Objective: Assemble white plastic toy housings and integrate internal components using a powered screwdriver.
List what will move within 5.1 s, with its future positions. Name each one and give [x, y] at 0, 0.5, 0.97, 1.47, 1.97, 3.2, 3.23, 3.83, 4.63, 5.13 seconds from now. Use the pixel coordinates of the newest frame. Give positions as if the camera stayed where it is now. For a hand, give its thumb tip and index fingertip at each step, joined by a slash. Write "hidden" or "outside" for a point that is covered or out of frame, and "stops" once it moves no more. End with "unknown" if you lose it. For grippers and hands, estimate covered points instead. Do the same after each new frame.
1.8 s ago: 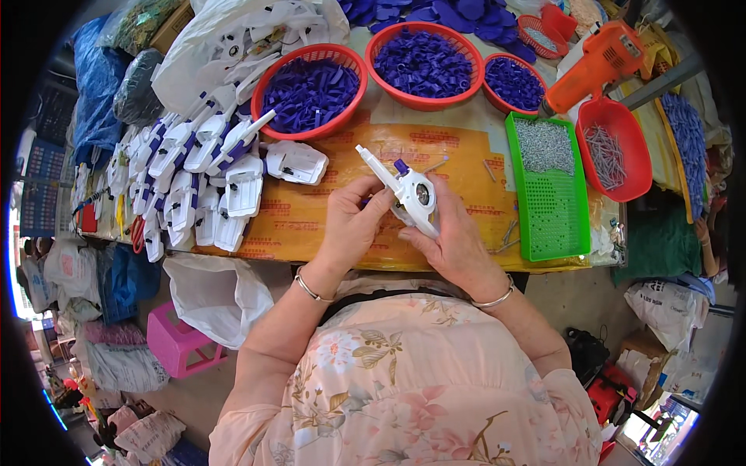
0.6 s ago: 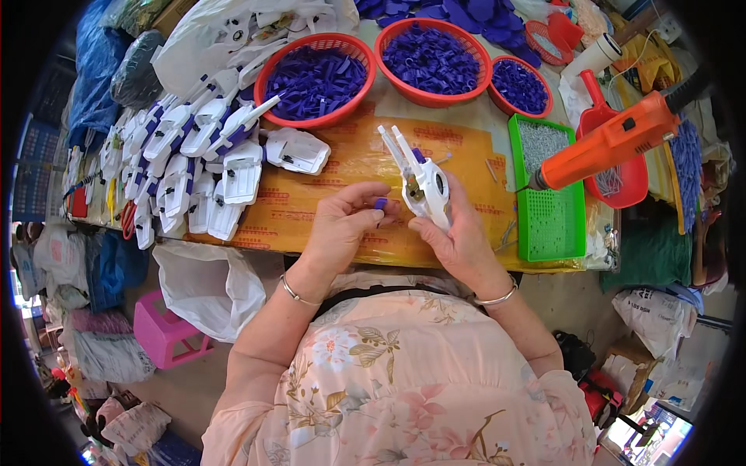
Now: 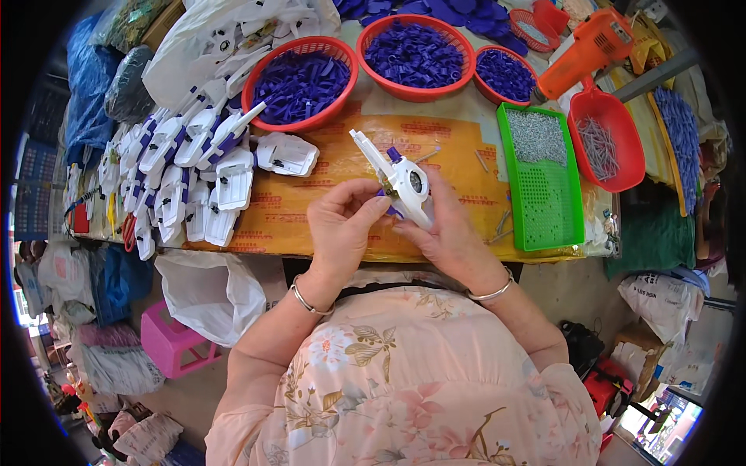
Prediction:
white toy walkie-talkie housing: [408, 190] [407, 191] [405, 189] [409, 193] [407, 200] [399, 202] [399, 202] [398, 202] [397, 207] [384, 186]
left hand: [386, 200]/[384, 189] [385, 198]/[381, 192] [386, 198]/[374, 184] [389, 203]/[376, 175] [389, 216]/[395, 174] [384, 217]/[397, 178] [384, 217]/[397, 178] [392, 214]/[398, 193] [398, 233]/[398, 181] [363, 193]/[371, 176]
right hand: [401, 227]/[423, 168] [399, 228]/[424, 166] [400, 227]/[427, 166] [398, 232]/[421, 170] [400, 238]/[419, 173] [398, 241]/[428, 172] [398, 241]/[428, 171] [401, 239]/[426, 175] [403, 232]/[423, 180] [422, 204]/[413, 203]

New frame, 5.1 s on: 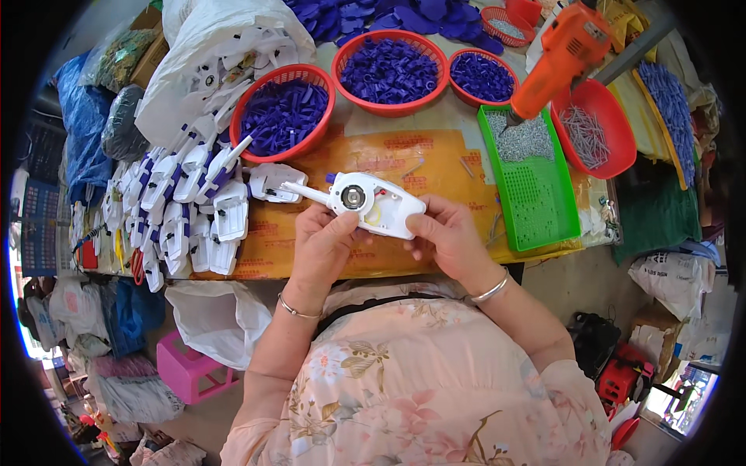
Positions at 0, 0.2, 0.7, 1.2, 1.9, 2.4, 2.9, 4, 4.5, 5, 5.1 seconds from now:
white toy walkie-talkie housing: [371, 204] [372, 203] [390, 219] [393, 242] [391, 232] [409, 223] [388, 240] [388, 254] [391, 262] stops
small purple side button: hidden hidden [364, 227] [377, 240] [377, 220] hidden hidden hidden hidden hidden hidden
left hand: [351, 214]/[358, 196] [358, 211]/[362, 197] [390, 235]/[385, 202] [387, 255]/[397, 225] [373, 265]/[367, 237] [413, 212]/[414, 188] [403, 212]/[398, 204] [393, 190]/[395, 197] [386, 198]/[384, 208] [397, 203]/[397, 211] [398, 204]/[401, 207]
right hand: [410, 217]/[402, 217] [410, 208]/[404, 218] [411, 220]/[417, 172] [404, 244]/[399, 226] [400, 231]/[408, 219] [398, 237]/[407, 219] [381, 251]/[389, 227] [538, 100]/[535, 96] [488, 77]/[485, 75] [564, 82]/[560, 72] [589, 113]/[584, 100]

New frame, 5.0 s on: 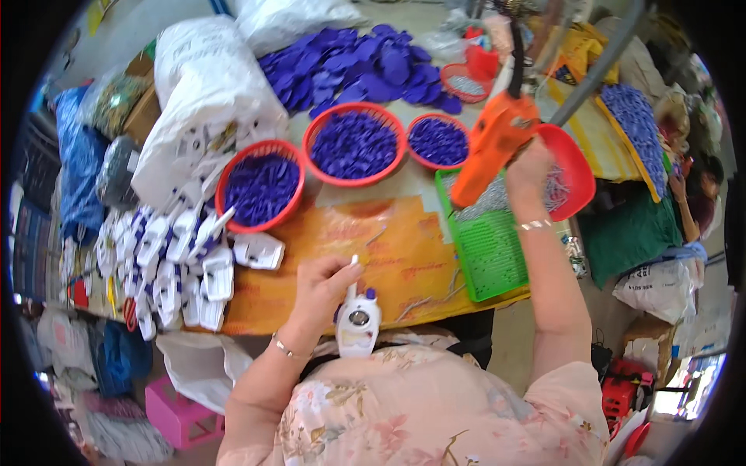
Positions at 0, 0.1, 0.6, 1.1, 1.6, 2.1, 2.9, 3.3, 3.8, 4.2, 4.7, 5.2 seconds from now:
white toy walkie-talkie housing: [358, 323] [357, 325] [362, 332] [366, 335] [366, 338] [363, 331] [363, 335] [361, 331] [361, 340] [362, 336] [346, 317] [346, 263]
small purple antenna cap: hidden hidden [368, 262] [369, 264] [369, 267] [370, 269] [367, 266] [365, 264] [351, 258] [340, 253] [326, 247] [319, 206]
left hand: [357, 269]/[358, 276] [358, 270]/[362, 273] [371, 277]/[375, 280] [377, 283]/[379, 286] [376, 289]/[379, 290] [367, 296]/[376, 288] [362, 300]/[364, 297] [365, 297]/[368, 294] [363, 303]/[368, 299] [362, 300]/[367, 299] [331, 277]/[337, 271] [314, 274]/[331, 275]
right hand: [506, 135]/[502, 126] [530, 161]/[525, 149] [375, 258]/[370, 258] [374, 266]/[374, 266] [369, 275]/[371, 275] [367, 259]/[363, 268] [358, 267]/[366, 270] [365, 251]/[365, 261] [361, 273]/[364, 277] [356, 265]/[373, 273] [371, 287]/[365, 257] [364, 284]/[358, 288]

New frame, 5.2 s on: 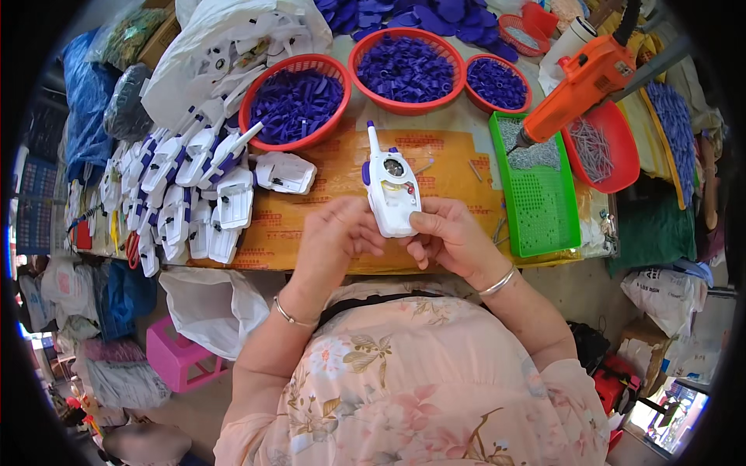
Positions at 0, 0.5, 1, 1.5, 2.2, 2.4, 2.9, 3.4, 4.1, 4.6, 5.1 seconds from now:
white toy walkie-talkie housing: [393, 192] [395, 185] [355, 195] [346, 213] [358, 211] [361, 205] [359, 204] [370, 196] [370, 200] [365, 208] [360, 222]
small purple side button: [366, 174] [374, 178] hidden hidden hidden hidden hidden hidden hidden hidden [360, 228]
small purple antenna cap: [371, 123] [376, 98] [281, 148] [279, 164] [294, 154] [289, 150] [299, 151] [329, 174] [315, 165] [277, 183] [258, 225]
purple oval cover plate: hidden hidden hidden [429, 20] [401, 15] [387, 94] [368, 203] [383, 198] [383, 211] [368, 212] [366, 236]
left hand: [354, 200]/[372, 204] [397, 237]/[392, 222] [332, 186]/[337, 168] [319, 204]/[331, 186] [334, 202]/[346, 181] [328, 190]/[344, 168] [348, 197]/[355, 171] [361, 206]/[363, 172] [354, 200]/[357, 171] [363, 218]/[351, 176] [355, 259]/[347, 196]
right hand: [411, 218]/[401, 222] [408, 222]/[396, 217] [406, 82]/[410, 73] [420, 30]/[434, 19] [434, 27]/[390, 14] [425, 135]/[376, 82] [401, 197]/[374, 161] [376, 224]/[389, 160] [389, 239]/[379, 182] [378, 240]/[388, 180] [386, 251]/[389, 202]

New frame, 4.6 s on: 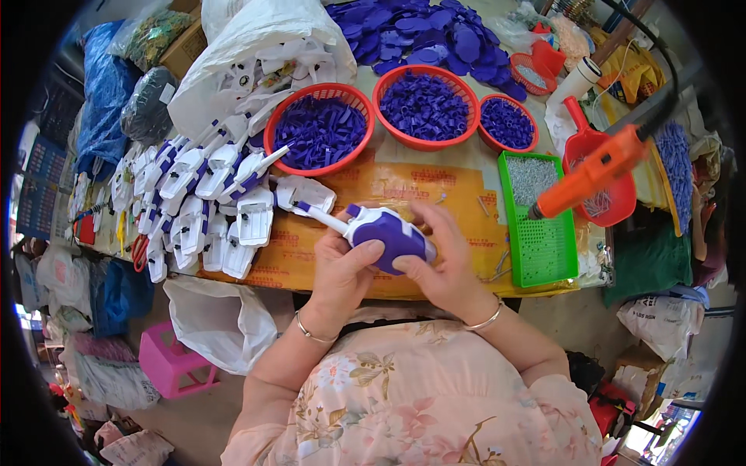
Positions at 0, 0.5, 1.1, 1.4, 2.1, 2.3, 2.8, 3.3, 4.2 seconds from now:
white toy walkie-talkie housing: [384, 236] [372, 250] [377, 248] [412, 218] [423, 224] [416, 227] [393, 212] [159, 168] [171, 153]
small purple side button: hidden [382, 255] [389, 228] [392, 216] [431, 211] hidden hidden hidden hidden
small purple antenna cap: [303, 206] [286, 246] [298, 227] [412, 134] [496, 180] [477, 183] [439, 160] hidden hidden
purple oval cover plate: [388, 241] [387, 263] [400, 257] [419, 228] [424, 233] [415, 235] [381, 227] hidden hidden
left hand: [384, 246]/[372, 206] [375, 284]/[371, 225] [394, 284]/[383, 217] [421, 262]/[412, 232] [400, 256]/[397, 230] [403, 259]/[394, 245] [361, 250]/[351, 217] [151, 191]/[155, 164] [416, 221]/[413, 219]
right hand: [396, 267]/[408, 213] [404, 277]/[410, 233] [404, 274]/[410, 229] [443, 228]/[431, 198] [437, 231]/[434, 207] [429, 235]/[426, 212] [407, 237]/[405, 211] [428, 240]/[423, 234] [400, 37]/[412, 15]

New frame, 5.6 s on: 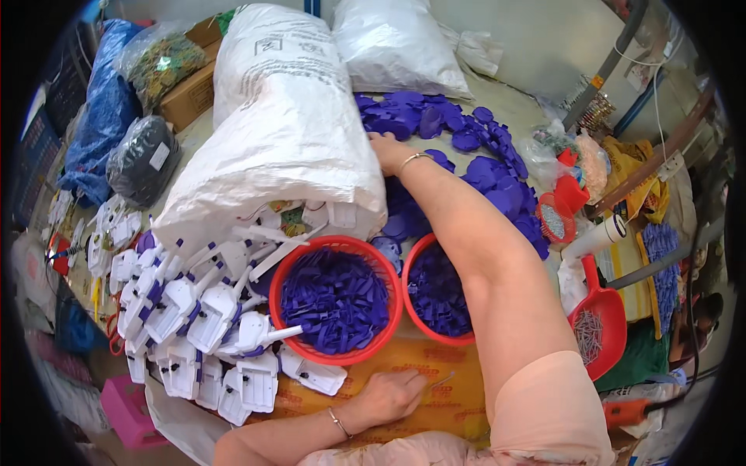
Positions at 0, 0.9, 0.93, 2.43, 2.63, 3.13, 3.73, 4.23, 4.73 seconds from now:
pile of purple oval cover plates: [449, 163] [433, 174] stops
white toy front shell with speaker: hidden hidden hidden [230, 206] [228, 214] [199, 292] [398, 393] [375, 393] [412, 388]
white toy back shell: hidden hidden hidden hidden hidden [226, 380] [401, 455] [398, 439] [398, 439]
small wired circuit board: hidden hidden hidden hidden hidden [230, 326] [429, 415] [433, 418] [438, 407]
left hand: [408, 392]/[404, 388] [296, 333]/[295, 320] [270, 307]/[272, 296] [248, 234]/[262, 207] [210, 225]/[218, 209] [156, 298]/[165, 271] [381, 425]/[396, 405] [364, 417]/[366, 385] [376, 447]/[381, 423]
right hand: [335, 171]/[333, 149] [405, 402]/[400, 387] [407, 412]/[402, 397] unknown

